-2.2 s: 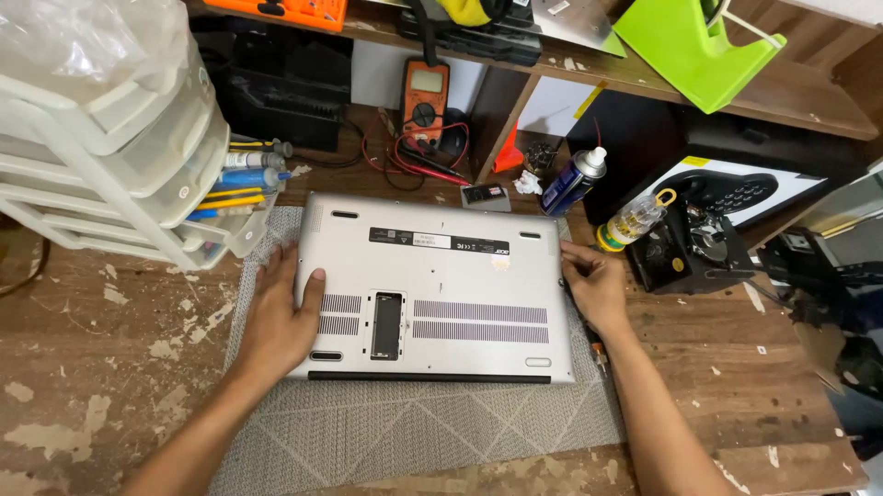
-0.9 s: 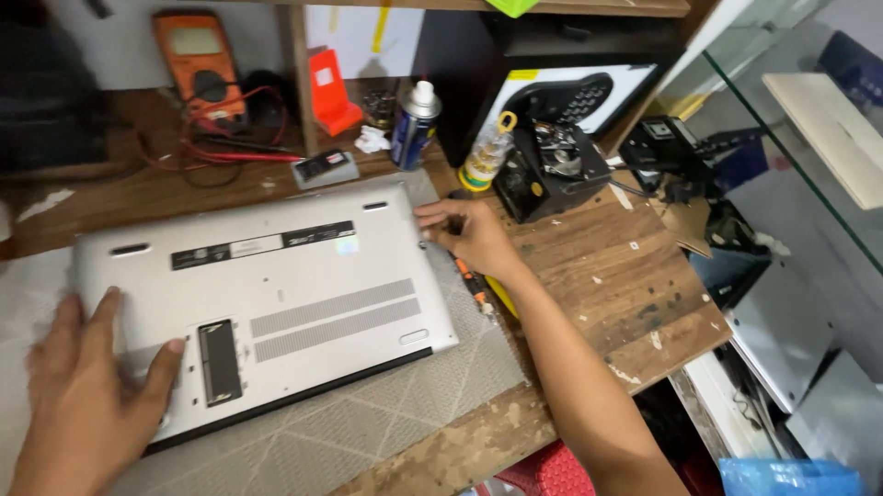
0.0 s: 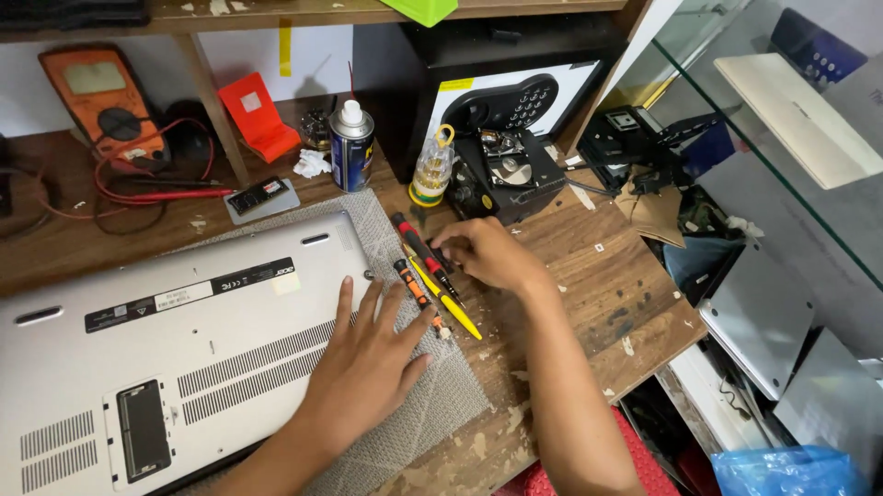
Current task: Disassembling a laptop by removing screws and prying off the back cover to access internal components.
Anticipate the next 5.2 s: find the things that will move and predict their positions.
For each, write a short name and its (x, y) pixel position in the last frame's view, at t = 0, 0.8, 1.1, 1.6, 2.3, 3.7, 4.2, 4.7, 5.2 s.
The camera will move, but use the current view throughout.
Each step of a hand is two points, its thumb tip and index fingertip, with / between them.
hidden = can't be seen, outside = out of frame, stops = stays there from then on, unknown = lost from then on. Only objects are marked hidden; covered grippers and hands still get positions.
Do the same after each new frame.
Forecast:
red and black screwdriver: (421, 252) (414, 246) (414, 245) (429, 216) (408, 223) (408, 231) (411, 233) stops
left hand: (432, 358)/(435, 308) (432, 344)/(422, 297) (434, 345)/(421, 299) (436, 345)/(422, 297) (375, 282)/(368, 280) (423, 384)/(419, 360) (422, 382)/(427, 362) (412, 381)/(419, 359) (400, 354)/(382, 354)
right hand: (448, 253)/(429, 245) (427, 276)/(427, 266) (433, 266)/(422, 259) (437, 241)/(428, 225) (400, 236)/(405, 215) (414, 257)/(420, 235) (420, 260)/(424, 239) stops

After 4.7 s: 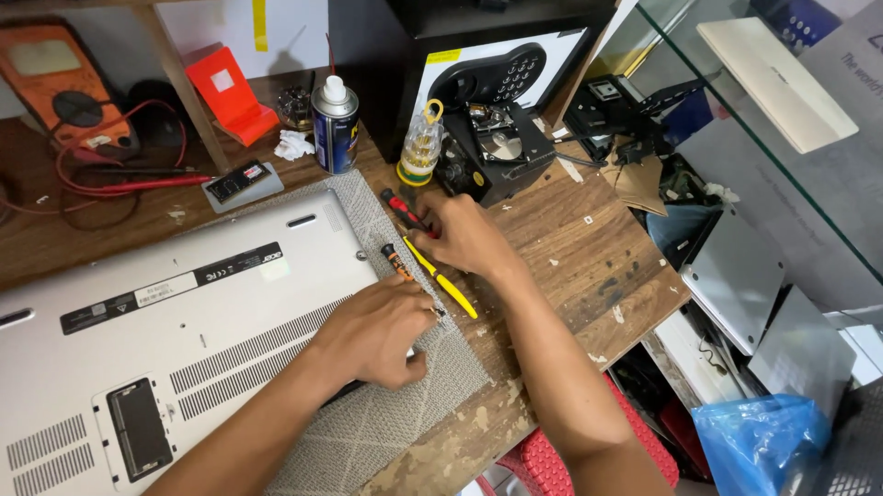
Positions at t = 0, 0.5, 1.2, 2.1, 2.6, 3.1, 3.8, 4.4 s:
orange and black screwdriver: (403, 270) (403, 270) (397, 268) (480, 282) stops
left hand: (416, 362)/(420, 339) (402, 336)/(383, 337) (399, 309)/(379, 333) (411, 317)/(387, 337) (412, 330)/(394, 345) (410, 331)/(393, 341) (392, 315)/(390, 319) (103, 376)/(98, 365)
right hand: (412, 242)/(421, 225) (409, 240)/(417, 222) (419, 324)/(425, 322) (403, 352)/(398, 373) (390, 358)/(389, 372) (380, 360)/(385, 374) (441, 313)/(430, 327) (305, 284)/(314, 256)

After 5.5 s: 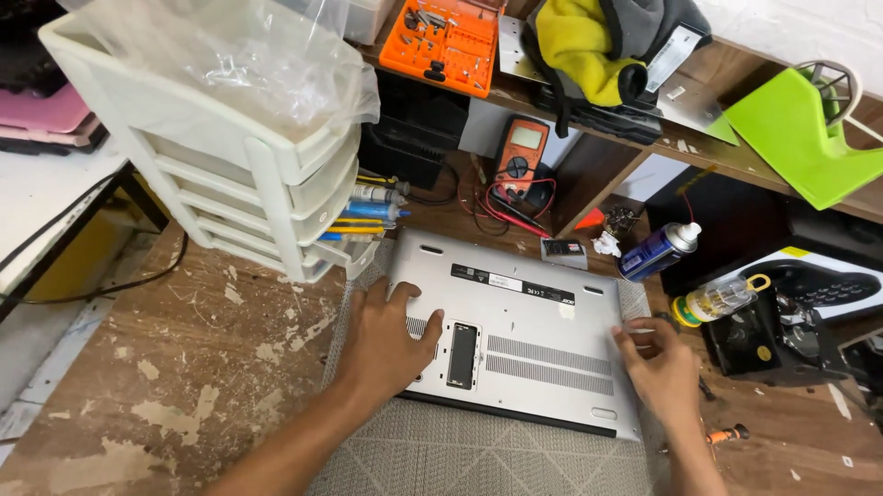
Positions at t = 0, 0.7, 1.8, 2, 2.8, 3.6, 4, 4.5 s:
yellow utility knife: (355, 230) (355, 230) (355, 230) (355, 230) (419, 204) (660, 437) outside outside
left hand: (438, 315)/(416, 291) (444, 320)/(425, 297) (458, 332)/(444, 336) (459, 326)/(439, 345) (455, 325)/(436, 350) (549, 404)/(553, 400) (624, 436)/(641, 424) (633, 434)/(641, 427)
right hand: (616, 333)/(627, 330) (627, 329)/(633, 329) (453, 287)/(446, 279) (409, 234)/(401, 228) (479, 212)/(479, 209) (654, 388)/(655, 399) (653, 480)/(657, 457) (646, 463)/(645, 449)

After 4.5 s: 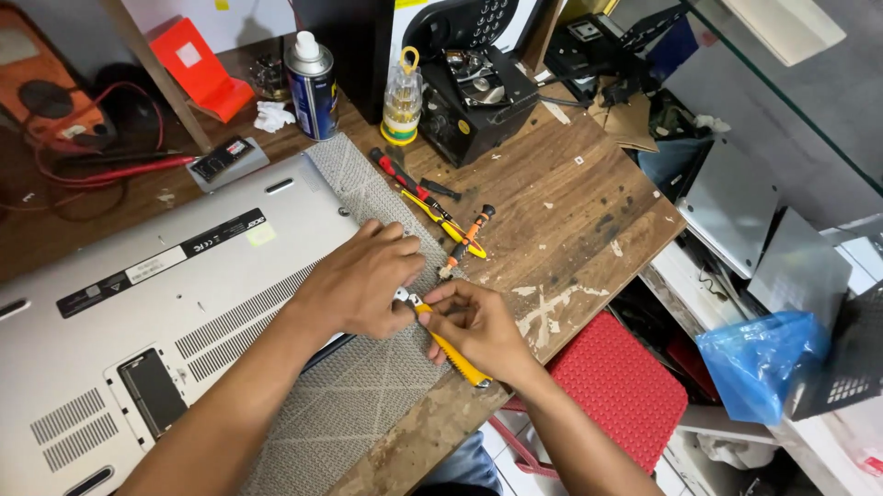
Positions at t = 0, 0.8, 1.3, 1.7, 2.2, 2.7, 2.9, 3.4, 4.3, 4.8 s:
yellow utility knife: (451, 346) (442, 352) (426, 368) (417, 363) (423, 363) (410, 370) (396, 375) (352, 408) (323, 431) (321, 433)
left hand: (396, 309)/(402, 294) (397, 284)/(383, 299) (408, 281)/(383, 299) (407, 279)/(388, 297) (399, 301)/(394, 293) (406, 307)/(396, 293) (410, 305)/(399, 292) (419, 296)/(394, 297) (216, 457)/(186, 410) (194, 447)/(177, 442)
right hand: (423, 323)/(422, 306) (420, 316)/(422, 310) (405, 324)/(407, 321) (390, 329)/(396, 327) (395, 329)/(398, 325) (384, 334)/(395, 334) (368, 341)/(381, 342) (320, 378)/(336, 377) (287, 401)/(294, 392) (281, 403)/(291, 396)

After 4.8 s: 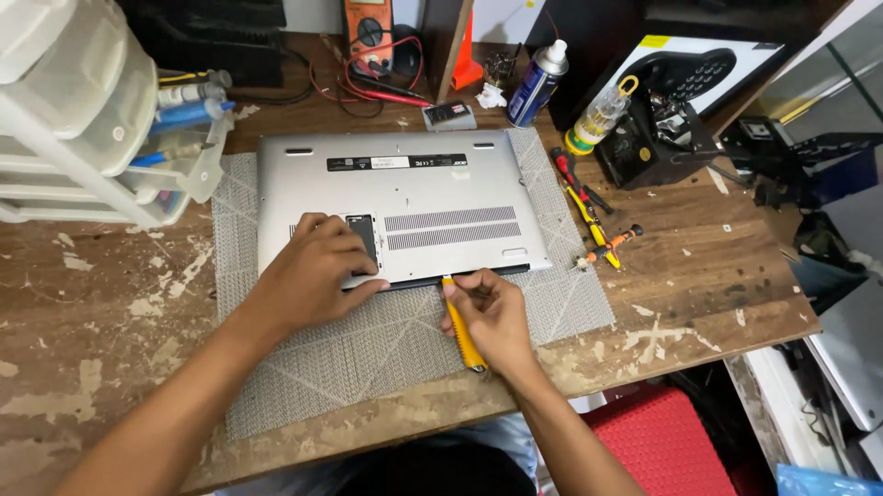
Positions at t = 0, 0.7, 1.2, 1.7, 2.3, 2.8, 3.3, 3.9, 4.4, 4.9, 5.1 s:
yellow utility knife: (462, 325) (463, 325) (420, 335) (407, 335) (381, 338) (351, 344) (319, 359) (290, 192) (239, 93) (198, 125) (190, 135)
left hand: (380, 289)/(370, 280) (382, 283)/(368, 270) (383, 282)/(368, 268) (382, 282)/(368, 268) (322, 234)/(325, 224) (284, 225)/(317, 230) (271, 222)/(304, 210) (180, 203)/(217, 226) (196, 184)/(162, 152) (200, 181)/(183, 162) (206, 177)/(191, 161)
right hand: (445, 289)/(448, 290) (445, 281)/(448, 284) (403, 299)/(409, 301) (388, 295)/(393, 299) (358, 297)/(367, 299) (327, 307)/(338, 309) (289, 332)/(302, 326) (280, 145)/(277, 111) (282, 71)/(300, 39) (222, 113)/(235, 96) (216, 122)/(233, 112)

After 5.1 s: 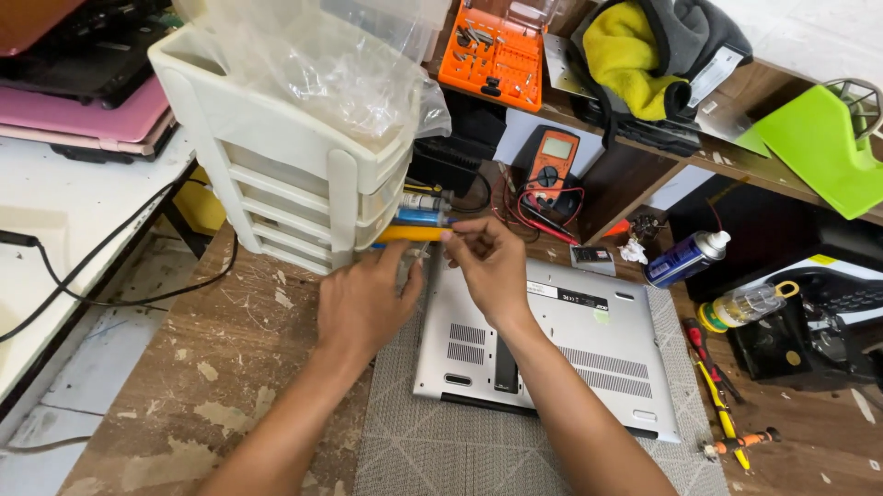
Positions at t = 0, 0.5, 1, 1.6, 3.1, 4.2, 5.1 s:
right hand: (443, 234)/(454, 228) (424, 254)/(447, 223) (453, 251)/(476, 223) (459, 218)/(456, 220) (466, 225)/(479, 206) (466, 253)/(450, 236) (456, 238)/(446, 234)

